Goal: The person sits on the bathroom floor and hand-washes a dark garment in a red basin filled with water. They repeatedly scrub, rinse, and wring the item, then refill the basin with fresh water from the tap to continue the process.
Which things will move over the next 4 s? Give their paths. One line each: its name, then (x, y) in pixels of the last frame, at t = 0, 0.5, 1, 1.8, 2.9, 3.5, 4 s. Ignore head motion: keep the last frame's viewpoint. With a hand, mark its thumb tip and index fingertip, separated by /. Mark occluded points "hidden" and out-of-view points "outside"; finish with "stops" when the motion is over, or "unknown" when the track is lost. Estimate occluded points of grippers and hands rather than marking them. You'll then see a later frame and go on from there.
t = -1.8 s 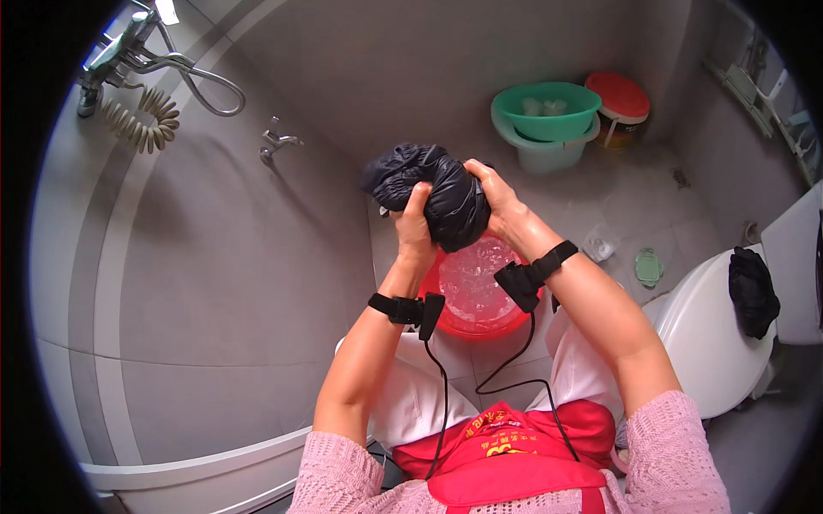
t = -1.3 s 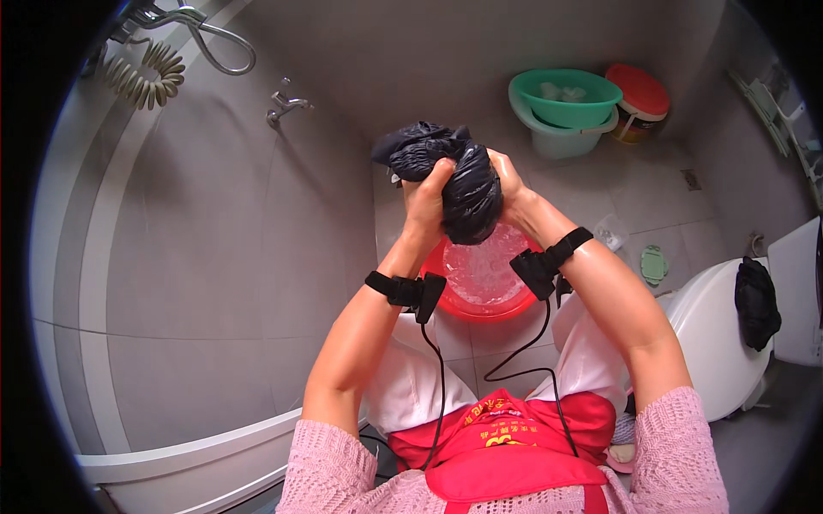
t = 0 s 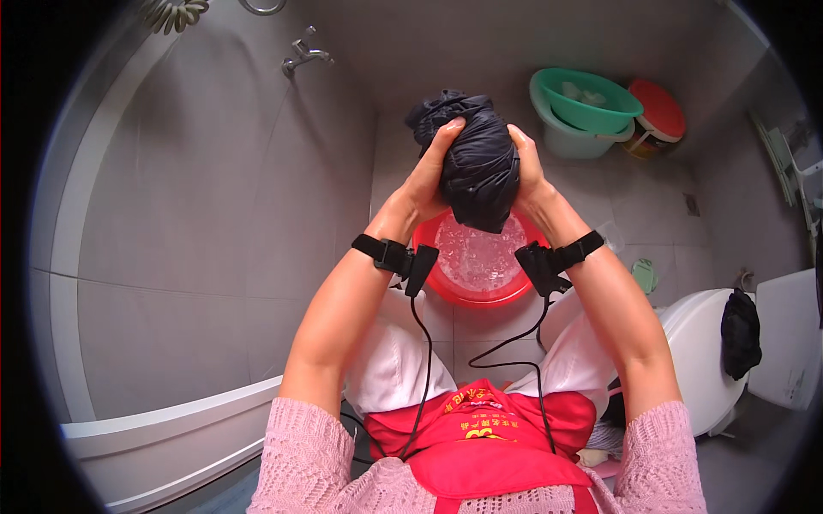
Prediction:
dark gray garment: (472, 159) (462, 161) (445, 150) (480, 216) (585, 113) (720, 358) (721, 359)
left hand: (456, 116)/(492, 139) (441, 122)/(469, 132) (470, 165)/(475, 152) (490, 163)/(496, 169) (427, 137)/(425, 147) (469, 180)/(465, 173) (466, 180)/(454, 172)
right hand: (502, 127)/(473, 132) (495, 111)/(457, 132) (539, 93)/(458, 96) (488, 144)/(485, 151) (621, 116)/(631, 111) (722, 353)/(758, 333) (746, 246)/(764, 215)

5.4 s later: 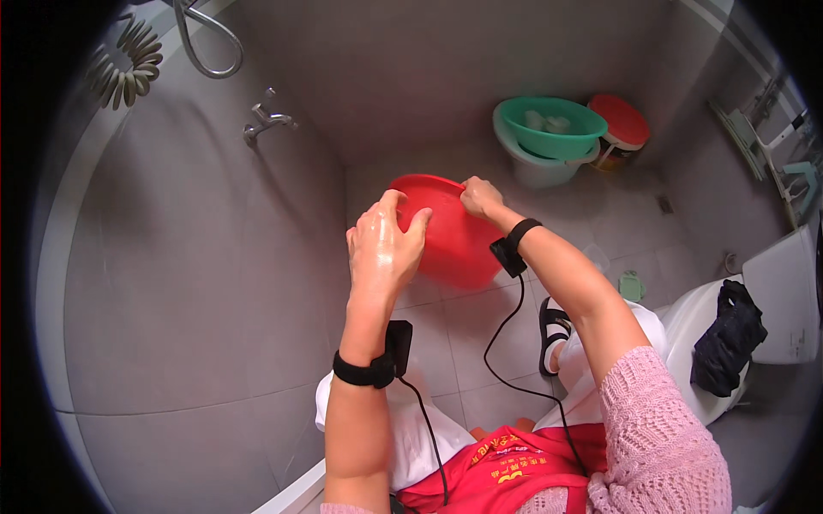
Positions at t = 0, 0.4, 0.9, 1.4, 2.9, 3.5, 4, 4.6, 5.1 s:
red plastic basin: (447, 231) (407, 273) (401, 238) (400, 230) (419, 246) (403, 203) (402, 213) (408, 223) (406, 225)
chrome tap handle: (265, 100) (265, 100) (268, 97) (259, 92) (264, 96) (264, 98) (265, 99) (260, 96) (231, 94)
left hand: (426, 211)/(401, 201) (283, 120)/(253, 119) (265, 96)/(262, 102) (261, 93)/(251, 103) (259, 108)/(267, 97) (255, 111)/(266, 99) (260, 108)/(265, 103) (259, 98)/(256, 103) (278, 127)/(258, 127)
right hand: (465, 195)/(460, 193) (432, 264)/(415, 256) (423, 294)/(405, 278) (424, 266)/(413, 241) (453, 285)/(449, 282) (430, 206)/(444, 171) (427, 227)/(440, 216) (436, 262)/(433, 261) (730, 273)/(775, 237)

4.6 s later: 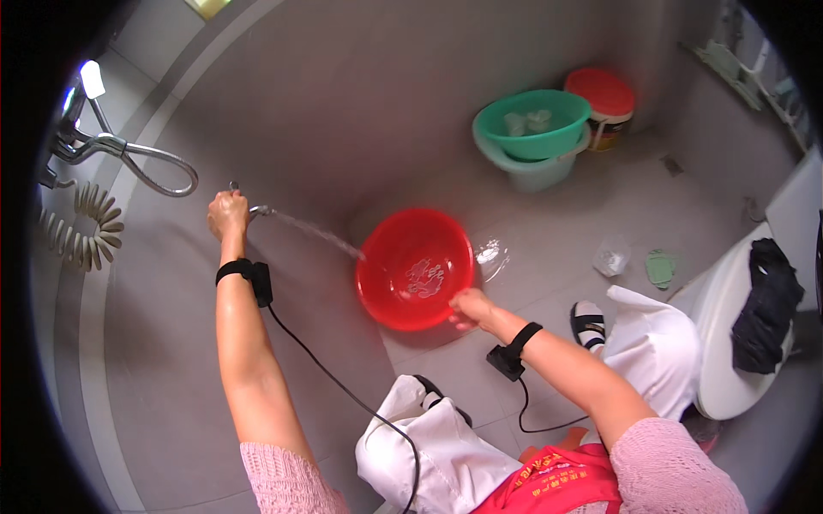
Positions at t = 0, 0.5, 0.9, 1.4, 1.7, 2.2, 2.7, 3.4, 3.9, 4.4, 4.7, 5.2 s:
dark gray garment: (763, 321) (763, 321) (749, 307) (671, 204) (438, 235) (416, 285) stops
small black garment: (773, 265) (773, 265) (771, 257) (675, 115) (450, 182) hidden hidden hidden hidden hidden hidden hidden
chrome tap handle: (234, 189) (207, 193) (244, 184) (244, 184) (244, 184) (244, 184) (238, 191) (232, 199) stops
left hand: (235, 191)/(235, 195) (263, 210)/(245, 214) (414, 234)/(410, 220) (326, 279)/(323, 275) (279, 319)/(279, 315) (256, 287)/(257, 285) (239, 189)/(237, 197) (296, 168)/(276, 162) (317, 289)/(320, 283) (309, 312)/(308, 298) (325, 295)/(321, 282) (327, 282)/(330, 273)
right hand: (450, 301)/(448, 301) (750, 252)/(791, 194) (778, 277)/(784, 278) (701, 129)/(660, 125) (455, 188)/(472, 184) (435, 238)/(440, 214) (478, 318)/(473, 299) (503, 290)/(500, 269) (448, 328)/(445, 312) (441, 333)/(422, 323) (450, 337)/(428, 327) (377, 274)/(372, 281)

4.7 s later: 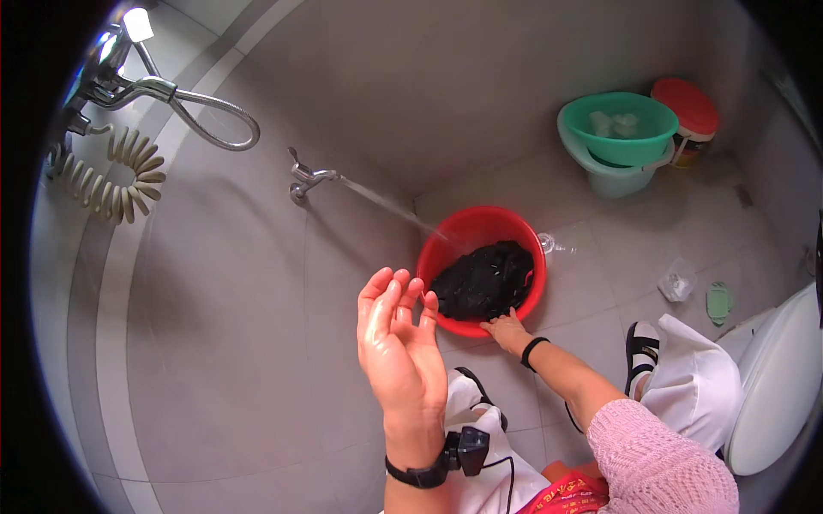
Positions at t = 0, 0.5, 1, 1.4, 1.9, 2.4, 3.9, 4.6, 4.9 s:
left hand: (391, 285)/(388, 269) (393, 268)/(396, 259) (442, 247)/(464, 238) (470, 261)/(494, 264) (473, 249)/(492, 256) (506, 217)/(524, 235) (460, 271)/(477, 264) (394, 237)/(389, 240) (303, 180)/(288, 180)
right hand: (502, 338)/(482, 323) (448, 267)/(441, 273) (470, 249)/(465, 246) (468, 271)/(473, 263) (459, 259)/(468, 254) (483, 245)/(483, 247) (480, 337)/(471, 319) (553, 330)/(542, 317) (577, 360)/(551, 332)

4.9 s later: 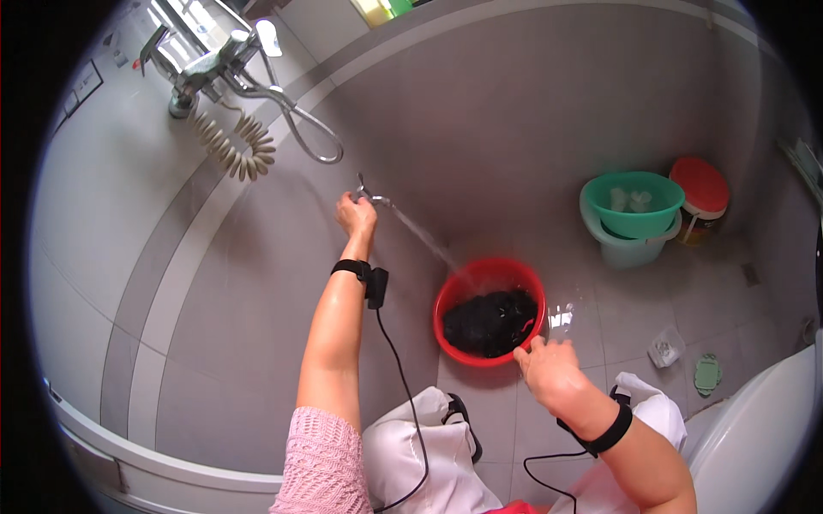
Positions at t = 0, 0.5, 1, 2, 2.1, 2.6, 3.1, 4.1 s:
dark gray garment: (485, 324) (485, 324) (485, 324) (485, 324) (485, 324) (485, 324) (485, 324) (537, 381)
red plastic basin: (490, 311) (490, 311) (490, 311) (490, 311) (490, 311) (490, 311) (485, 312) (539, 374)
left hand: (362, 197)/(350, 195) (364, 187)/(357, 184) (365, 187)/(356, 181) (364, 188)/(355, 182) (366, 188)/(356, 181) (350, 187)/(353, 178) (455, 337)/(441, 333) (532, 385)/(518, 352)
right hand: (545, 383)/(527, 355) (550, 397)/(538, 359) (545, 392)/(533, 364) (557, 419)/(531, 370) (557, 420)/(531, 369) (546, 416)/(524, 373) (509, 361)/(506, 354) (565, 426)/(564, 421)

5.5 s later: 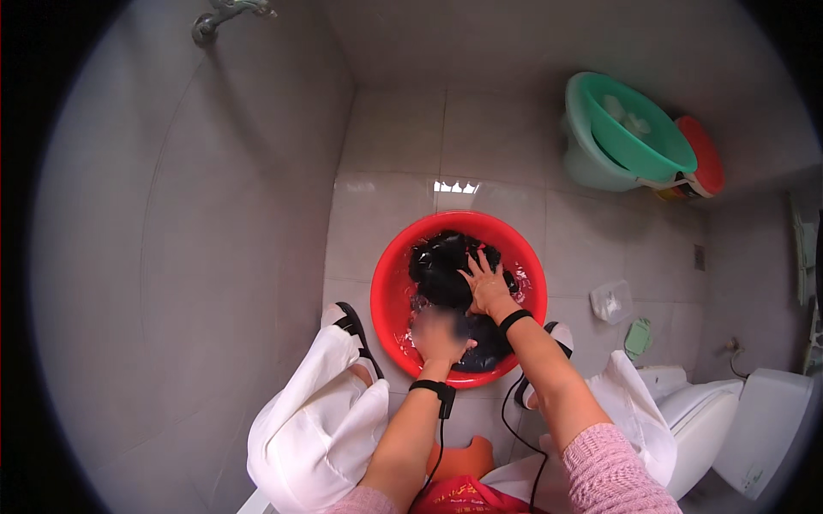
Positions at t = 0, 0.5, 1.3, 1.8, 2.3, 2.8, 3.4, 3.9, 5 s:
dark gray garment: (471, 337) (473, 333) (467, 337) (474, 328) (465, 341) (474, 346) (468, 347) (468, 341) (467, 370)
small black garment: (447, 267) (445, 266) (489, 280) (451, 263) (449, 263) (430, 289) (463, 288) (460, 276) (486, 294)
left hand: (476, 344)/(448, 308) (445, 301)/(438, 294) (448, 275)/(455, 264) (456, 294)/(445, 274) (446, 299)/(436, 279) (479, 235)/(462, 253) (431, 260)/(412, 265) (452, 312)/(450, 260) (470, 247)/(460, 268)
right hand: (473, 314)/(456, 268) (471, 284)/(470, 278) (517, 288)/(540, 279) (463, 305)/(452, 266) (456, 304)/(458, 274) (483, 291)/(472, 256) (491, 283)/(487, 243) (470, 320)/(452, 273) (517, 278)/(506, 265)

